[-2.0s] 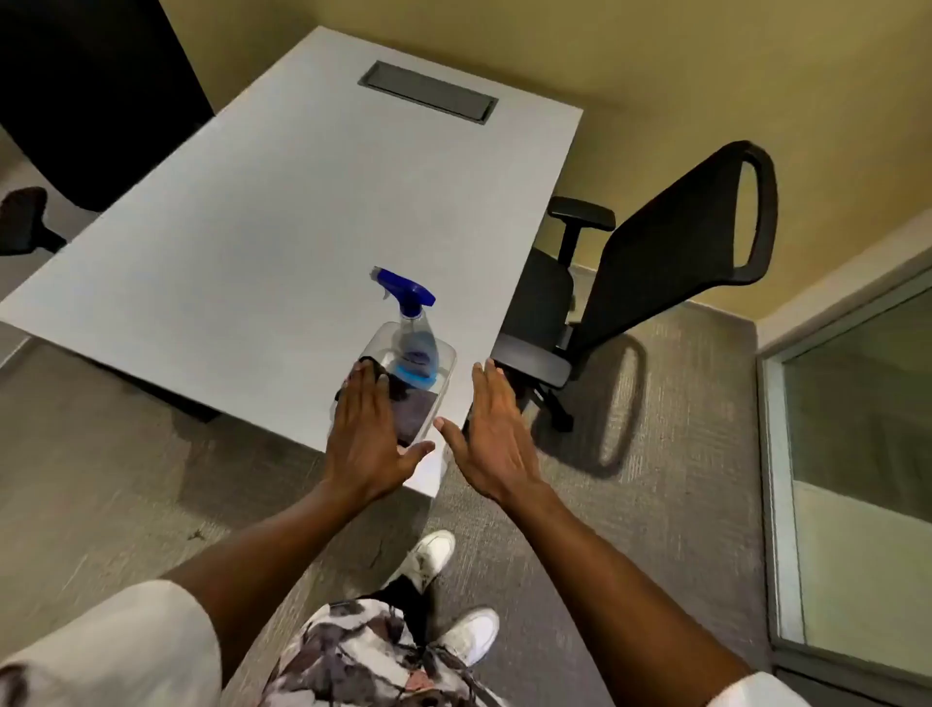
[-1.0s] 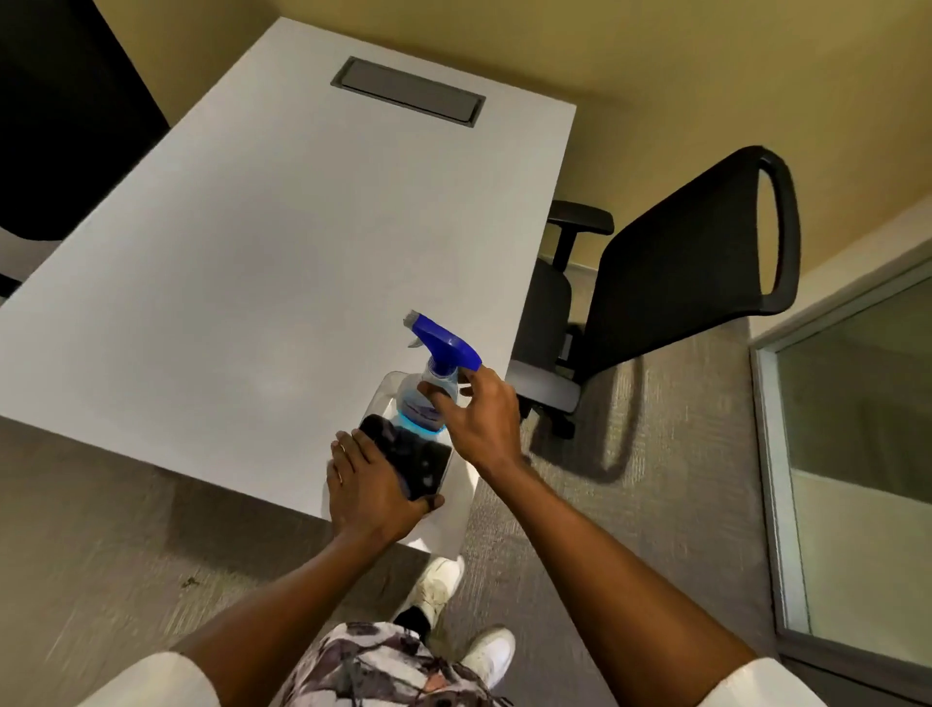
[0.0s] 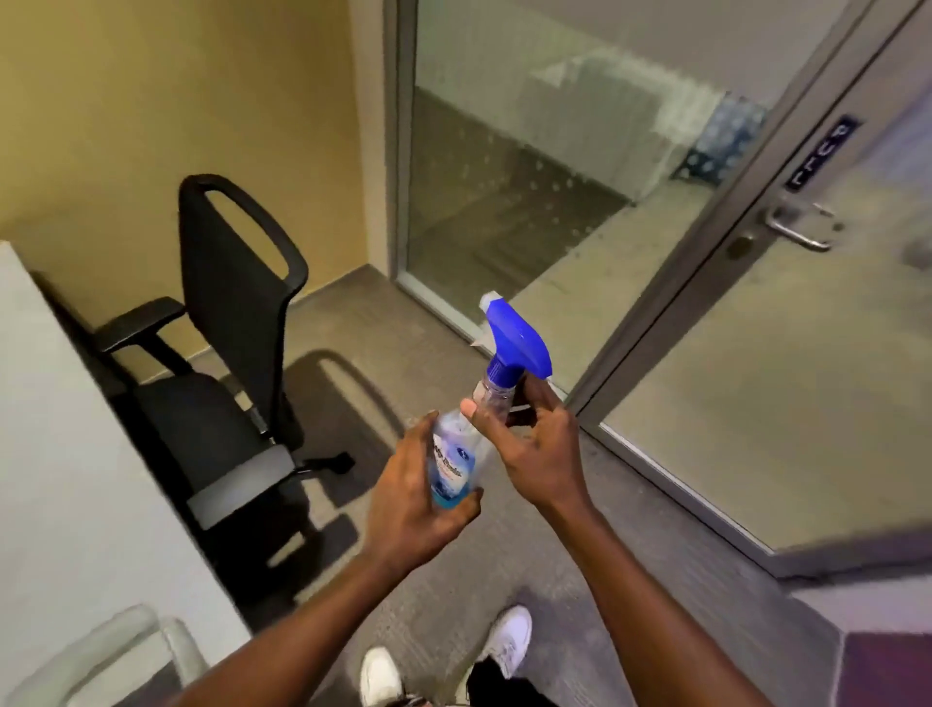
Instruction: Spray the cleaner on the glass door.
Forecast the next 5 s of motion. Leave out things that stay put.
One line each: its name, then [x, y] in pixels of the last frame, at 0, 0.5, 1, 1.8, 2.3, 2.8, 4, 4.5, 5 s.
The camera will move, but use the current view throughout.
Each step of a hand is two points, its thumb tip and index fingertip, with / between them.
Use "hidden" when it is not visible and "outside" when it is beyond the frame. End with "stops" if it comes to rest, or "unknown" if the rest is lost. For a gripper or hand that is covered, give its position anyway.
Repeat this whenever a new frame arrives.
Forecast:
spray bottle with blue trigger head: [481, 415] [812, 372] outside outside outside outside [895, 161] [773, 179] [637, 238]
left hand: [481, 493]/[432, 419] [744, 460]/[750, 379] outside outside outside [915, 181]/outside [843, 228]/[842, 180] [753, 262]/[726, 206] [631, 308]/[588, 259]
right hand: [468, 405]/[487, 383] [823, 322]/[840, 295] outside outside outside outside outside [825, 106]/[783, 136] [625, 233]/[625, 209]

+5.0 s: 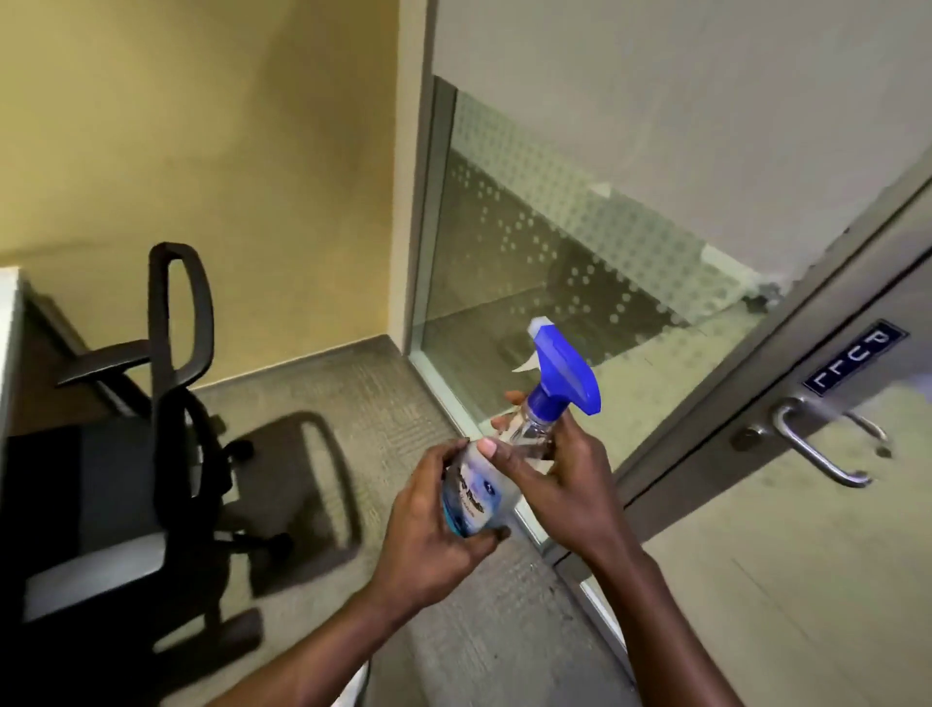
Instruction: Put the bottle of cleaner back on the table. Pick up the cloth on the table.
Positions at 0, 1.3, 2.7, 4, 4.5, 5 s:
spray bottle with blue trigger head: [510, 445] outside outside stops
folded grey and yellow cloth: hidden outside outside outside outside [63, 589]
left hand: [505, 527]/[466, 445] outside outside outside outside outside
right hand: [486, 439]/[510, 399] outside outside outside outside [51, 544]/[63, 513]

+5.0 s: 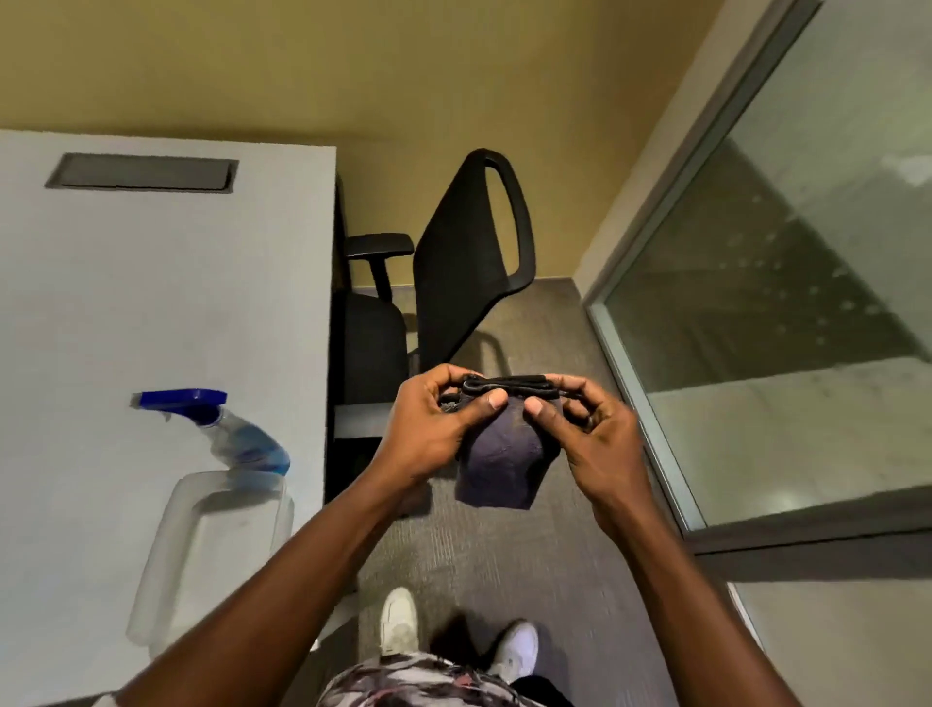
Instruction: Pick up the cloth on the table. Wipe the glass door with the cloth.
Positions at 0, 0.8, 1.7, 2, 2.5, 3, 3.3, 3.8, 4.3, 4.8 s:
folded grey and yellow cloth: [505, 440] outside outside outside outside hidden outside outside outside hidden
left hand: [498, 403]/[485, 396] outside outside outside outside outside outside outside outside outside
right hand: [534, 406]/[540, 385] outside outside outside outside unknown

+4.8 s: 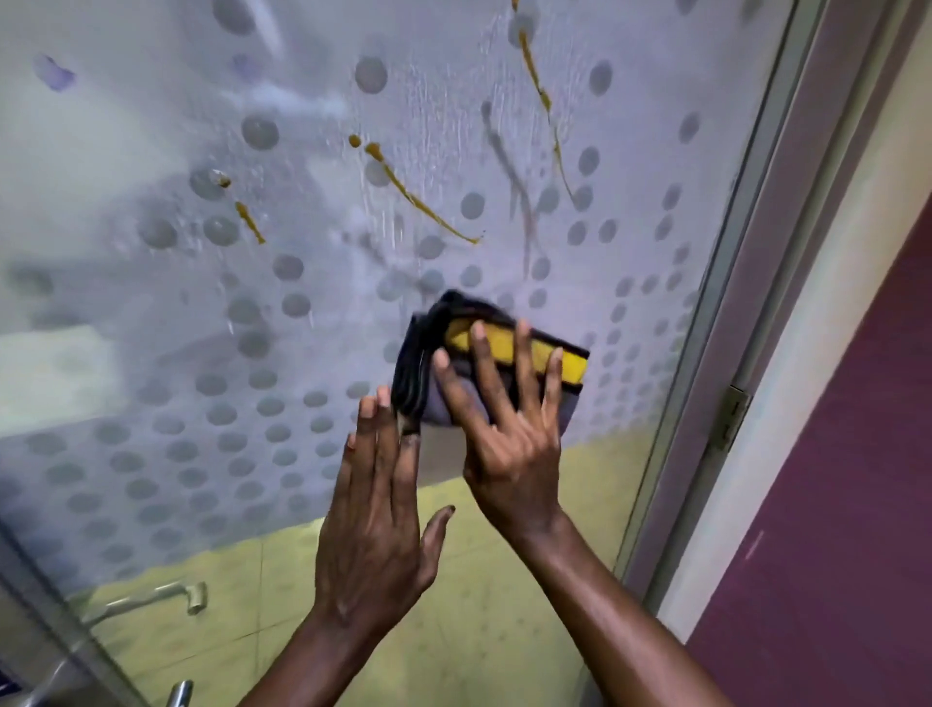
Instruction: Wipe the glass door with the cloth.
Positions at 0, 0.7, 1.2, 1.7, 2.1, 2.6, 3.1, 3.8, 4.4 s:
folded grey and yellow cloth: [488, 366] [635, 329] [603, 312] [568, 272] [497, 247] [528, 195] [625, 114] [584, 181] [575, 142]
left hand: [446, 496]/[396, 417] [472, 482]/[445, 402] [481, 479]/[455, 396] [476, 483]/[451, 401] [479, 498]/[454, 404] [463, 502]/[446, 408] [480, 476]/[454, 401] [484, 479]/[453, 400] [499, 467]/[432, 393]
right hand: [504, 409]/[457, 349] [638, 391]/[646, 313] [627, 351]/[590, 287] [590, 300]/[544, 246] [504, 296]/[460, 223] [529, 269]/[491, 178] [591, 203]/[601, 71] [603, 195]/[537, 160] [585, 157]/[525, 115]

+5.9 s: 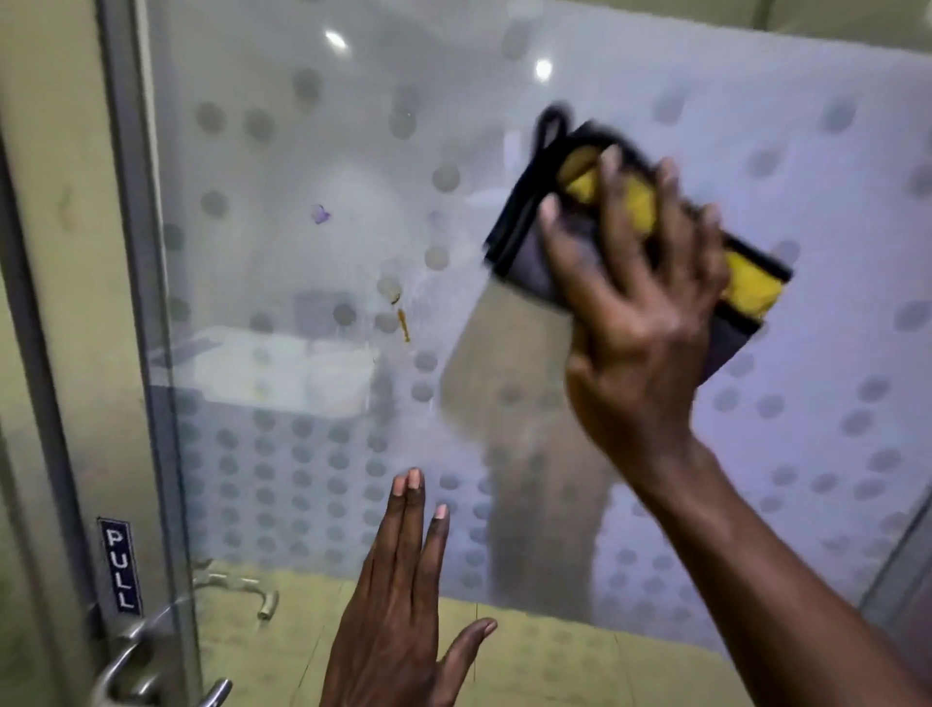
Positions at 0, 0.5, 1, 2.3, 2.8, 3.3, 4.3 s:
folded grey and yellow cloth: [633, 255] [663, 211] [697, 147] [468, 159] [464, 94] [413, 87] [262, 396]
left hand: [501, 616]/[440, 501] [439, 609]/[378, 500] [421, 600]/[363, 494] [396, 578]/[327, 476] [387, 582]/[320, 477] [325, 574]/[256, 473] [258, 596]/[206, 488]
right hand: [612, 303]/[567, 204] [620, 269]/[617, 138] [671, 216]/[662, 79] [454, 185]/[376, 110] [453, 135]/[383, 28] [394, 89]/[318, 14] [251, 406]/[207, 372]

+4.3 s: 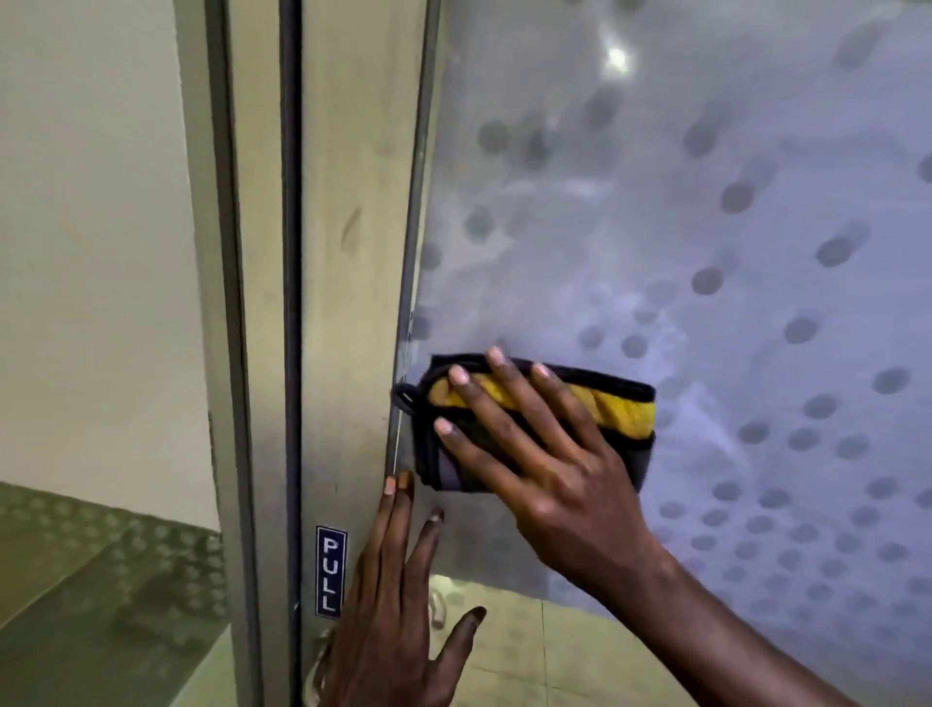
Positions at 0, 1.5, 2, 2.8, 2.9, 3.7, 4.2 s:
folded grey and yellow cloth: [532, 423] [863, 300] [676, 399] [683, 440] [624, 513] [840, 571] [738, 510]
left hand: [488, 616]/[438, 505] [525, 595]/[482, 496] [496, 581]/[441, 484] [528, 568]/[459, 479] [542, 578]/[480, 486] [631, 598]/[584, 496] [632, 599]/[575, 501]
right hand: [524, 434]/[469, 395] [837, 373]/[834, 251] [689, 428]/[642, 365] [691, 494]/[650, 404] [626, 537]/[576, 479] [890, 647]/[829, 529] [768, 534]/[690, 465]

